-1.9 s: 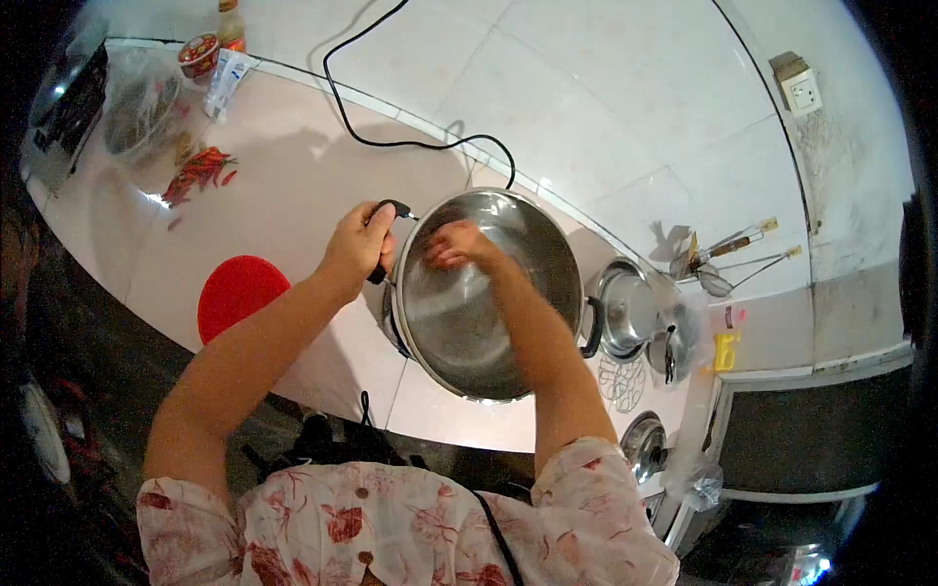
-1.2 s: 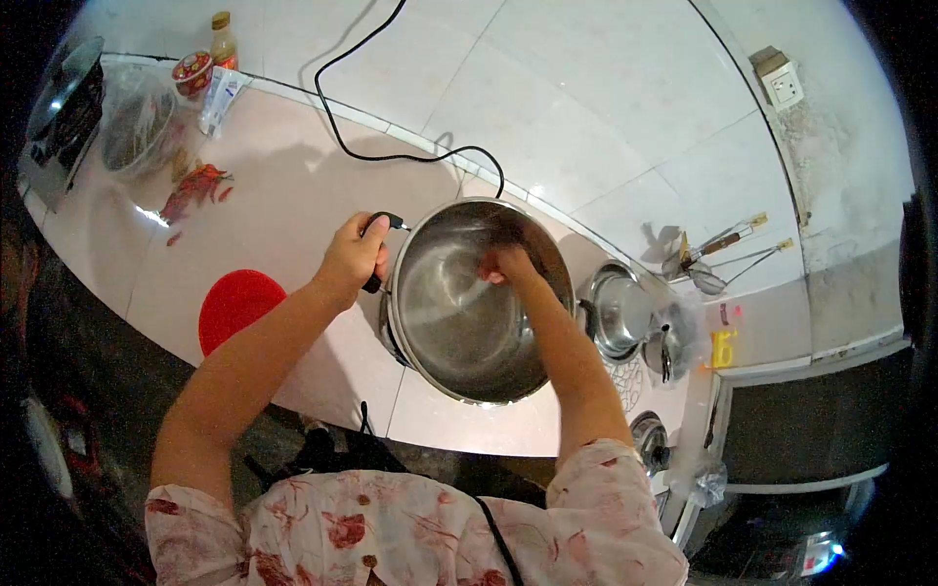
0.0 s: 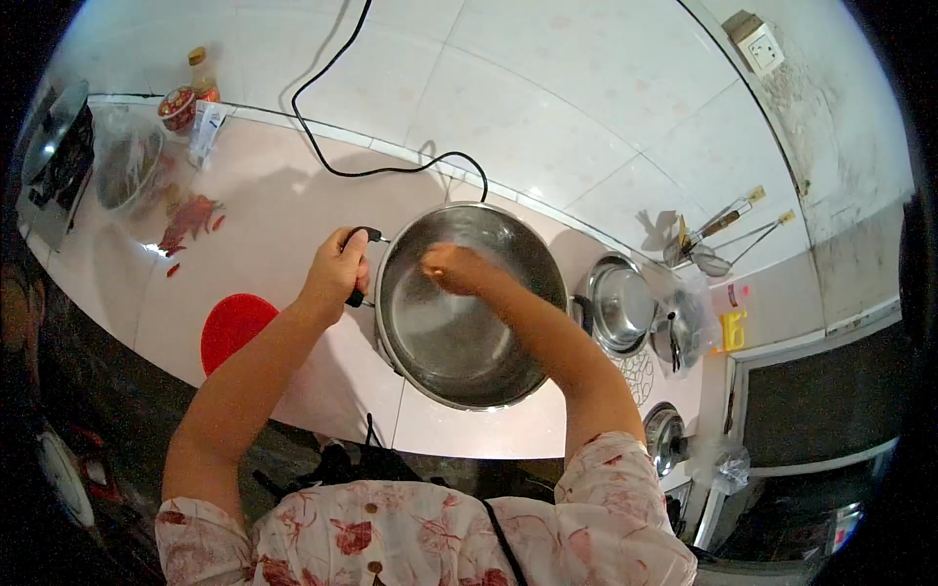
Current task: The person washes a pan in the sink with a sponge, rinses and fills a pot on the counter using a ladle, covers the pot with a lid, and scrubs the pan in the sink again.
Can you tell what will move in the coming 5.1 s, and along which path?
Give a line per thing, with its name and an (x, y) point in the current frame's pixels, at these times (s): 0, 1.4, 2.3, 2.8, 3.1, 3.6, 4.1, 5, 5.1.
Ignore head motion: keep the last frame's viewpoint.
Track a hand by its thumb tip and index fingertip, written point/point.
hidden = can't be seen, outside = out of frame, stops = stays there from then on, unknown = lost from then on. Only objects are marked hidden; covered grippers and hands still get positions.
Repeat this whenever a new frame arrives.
right hand: (440, 280)/(438, 273) (470, 358)/(473, 355) (400, 336)/(405, 330) (498, 318)/(502, 313) (406, 344)/(408, 337) (426, 337)/(430, 347) (414, 312)/(415, 323) (416, 290)/(417, 293) (459, 301)/(459, 305)

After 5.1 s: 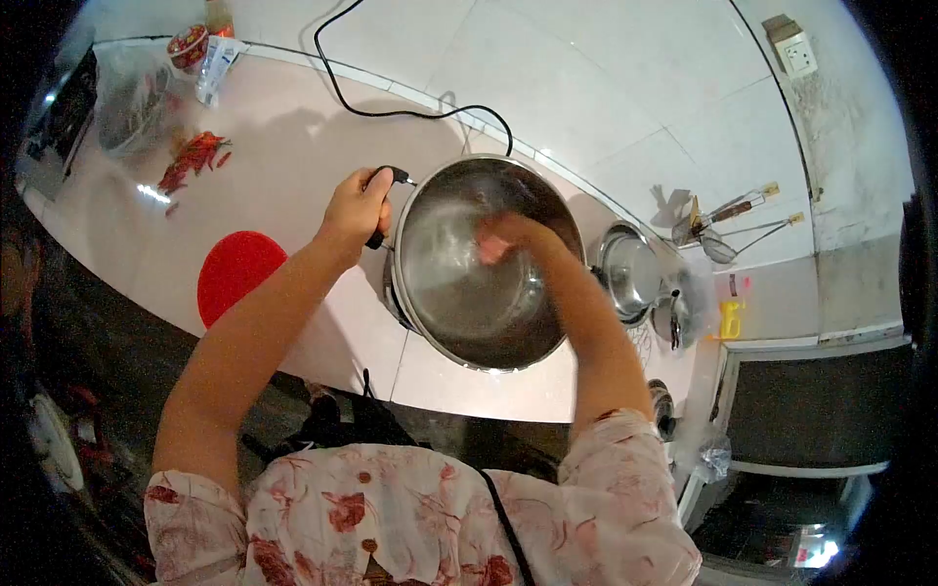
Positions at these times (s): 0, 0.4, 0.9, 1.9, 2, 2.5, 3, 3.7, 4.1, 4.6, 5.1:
steel electric pot with black handles: (487, 262) (487, 263) (485, 262) (475, 274) (467, 271) (377, 257) (295, 222) (240, 191) (225, 197) (213, 225) (229, 219)
left hand: (390, 171)/(393, 185) (388, 172)/(392, 190) (389, 173)/(392, 188) (335, 168)/(344, 192) (313, 167)/(325, 191) (213, 162)/(233, 176) (176, 169)/(194, 177) (160, 182)/(180, 167) (153, 190)/(178, 170) (159, 227)/(183, 214) (170, 226)/(193, 214)
right hand: (472, 252)/(472, 257) (494, 211)/(497, 212) (506, 206)/(507, 197) (603, 298)/(600, 294) (601, 306)/(602, 297) (529, 338)/(552, 307) (389, 351)/(427, 322) (245, 430)/(242, 448) (241, 479)/(229, 492) (253, 527)/(238, 517) (324, 550)/(312, 534)

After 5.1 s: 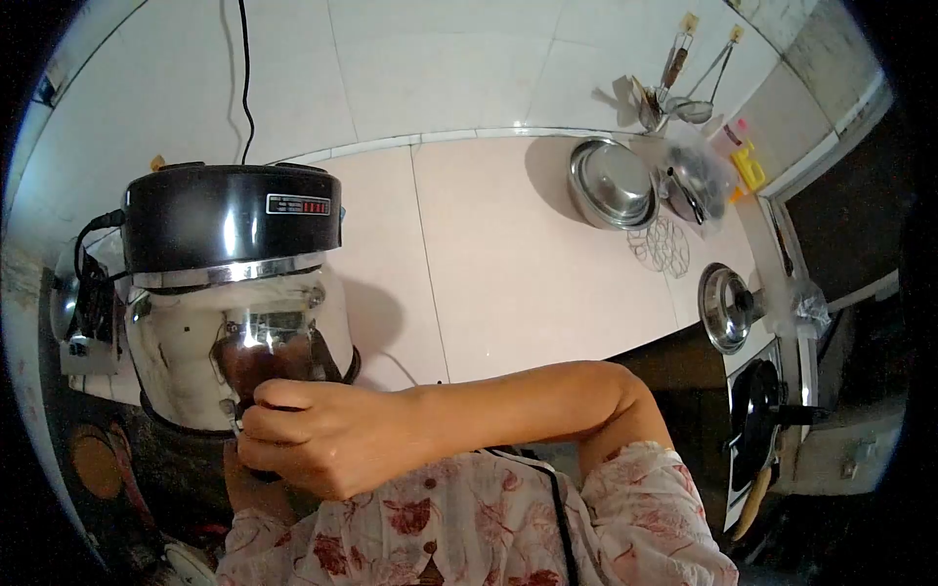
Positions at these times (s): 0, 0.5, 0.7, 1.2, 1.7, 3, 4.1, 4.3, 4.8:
steel electric pot with black handles: (234, 293) (346, 219) (416, 205) (471, 213) (467, 205) stops
red plastic ladle: (307, 363) (307, 363) (307, 363) (307, 363) (307, 363) (315, 360) (763, 338) (787, 351) (793, 369)
left hand: (210, 330)/(223, 314) (229, 272)/(244, 266) (262, 237)/(286, 239) (339, 187)/(350, 195) (342, 180)/(355, 190) (336, 432)/(334, 421) (756, 379)/(751, 371) (777, 383)/(773, 374) (784, 393)/(786, 380)
right hand: (311, 471)/(297, 454) (459, 226)/(477, 199) (539, 164)/(541, 153) (572, 172)/(567, 170) (557, 163)/(557, 172) (609, 408)/(603, 416) (764, 439)/(760, 439) (769, 415)/(765, 413) (765, 390)/(765, 391)

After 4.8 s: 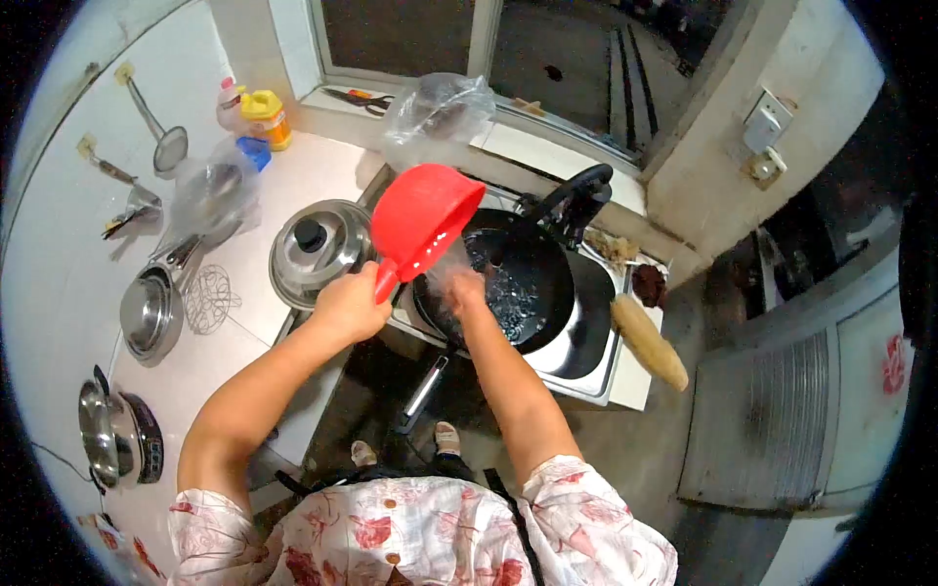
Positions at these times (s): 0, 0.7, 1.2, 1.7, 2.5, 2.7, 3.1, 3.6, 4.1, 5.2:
red plastic ladle: (424, 220) (445, 256) (431, 263) (233, 308) (183, 301) stops
steel lid with black knob: (321, 253) (321, 253) (321, 253) (321, 253) (321, 253) (321, 253) (306, 259) (313, 234) (94, 343) (98, 443)
left hand: (381, 300)/(371, 277) (389, 315)/(379, 303) (380, 318)/(368, 313) (249, 379)/(254, 364) (183, 338)/(191, 337) (182, 374)/(192, 375) (244, 507)/(246, 506) (338, 557)/(336, 556) (282, 555)/(286, 554) (287, 566)/(294, 565)
right hand: (444, 270)/(445, 271) (433, 262)/(430, 249) (439, 281)/(435, 263) (463, 291)/(458, 284) (476, 311)/(475, 305) (410, 267)/(410, 253) (298, 246)/(293, 217) (312, 215)/(311, 194) (74, 337)/(65, 314) (74, 443)/(66, 428)

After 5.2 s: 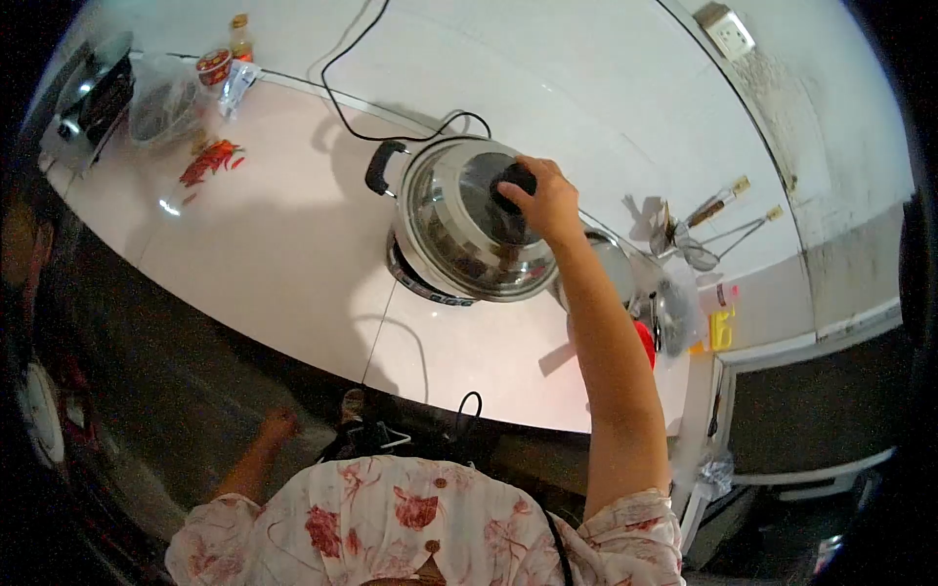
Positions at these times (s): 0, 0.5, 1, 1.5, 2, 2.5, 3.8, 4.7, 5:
steel lid with black knob: (481, 217) (478, 214) (488, 206) stops
left hand: (298, 422)/(297, 423) (287, 432)/(282, 429) (287, 434)/(288, 431) (320, 437)/(316, 435) (471, 332)/(469, 317) (519, 184)/(518, 148) (530, 184)/(532, 155) (562, 227)/(566, 208) (555, 420)/(557, 415)
right hand: (505, 186)/(519, 162) (506, 185)/(520, 162) (570, 241)/(581, 225) (651, 484)/(654, 477) (644, 577)/(641, 573) (635, 577)/(631, 574) (636, 562)/(634, 560) (620, 579)/(619, 577) outside

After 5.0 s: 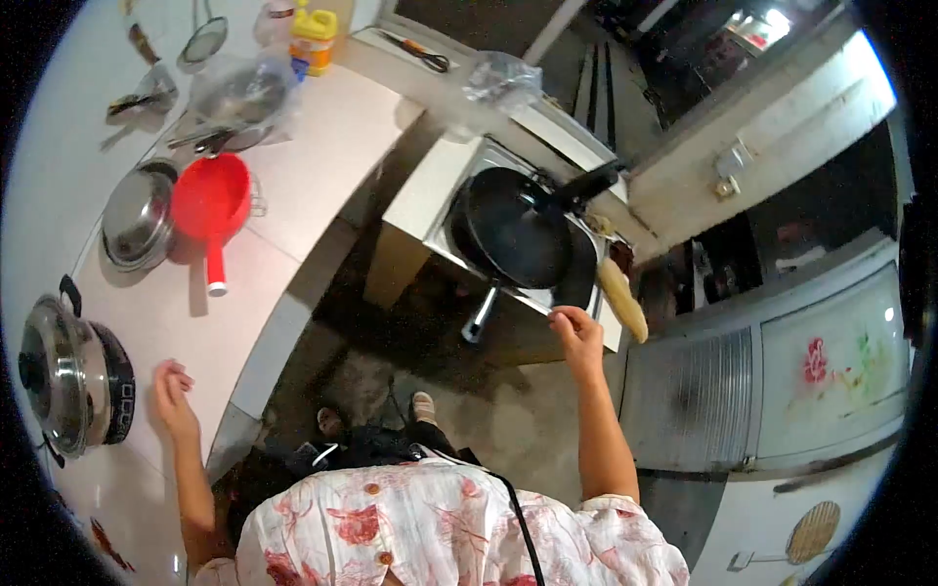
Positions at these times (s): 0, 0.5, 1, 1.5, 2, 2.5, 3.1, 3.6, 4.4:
long loofah sponge: (621, 300) (621, 300) (626, 294) (580, 236) (552, 236) (494, 231) (516, 210) (542, 224) (506, 228)
left hand: (170, 375)/(174, 365) (393, 361)/(393, 361) (490, 315)/(472, 288) (499, 314)/(479, 294) (493, 312)/(473, 295) (485, 319)/(467, 298) stops
right hand: (559, 316)/(554, 314) (619, 338)/(618, 334) (625, 306)/(634, 286) (585, 239)/(581, 220) (548, 216)/(548, 203) (484, 223)/(471, 212) (524, 209)/(514, 203) (544, 226)/(542, 220) (499, 217)/(490, 208)

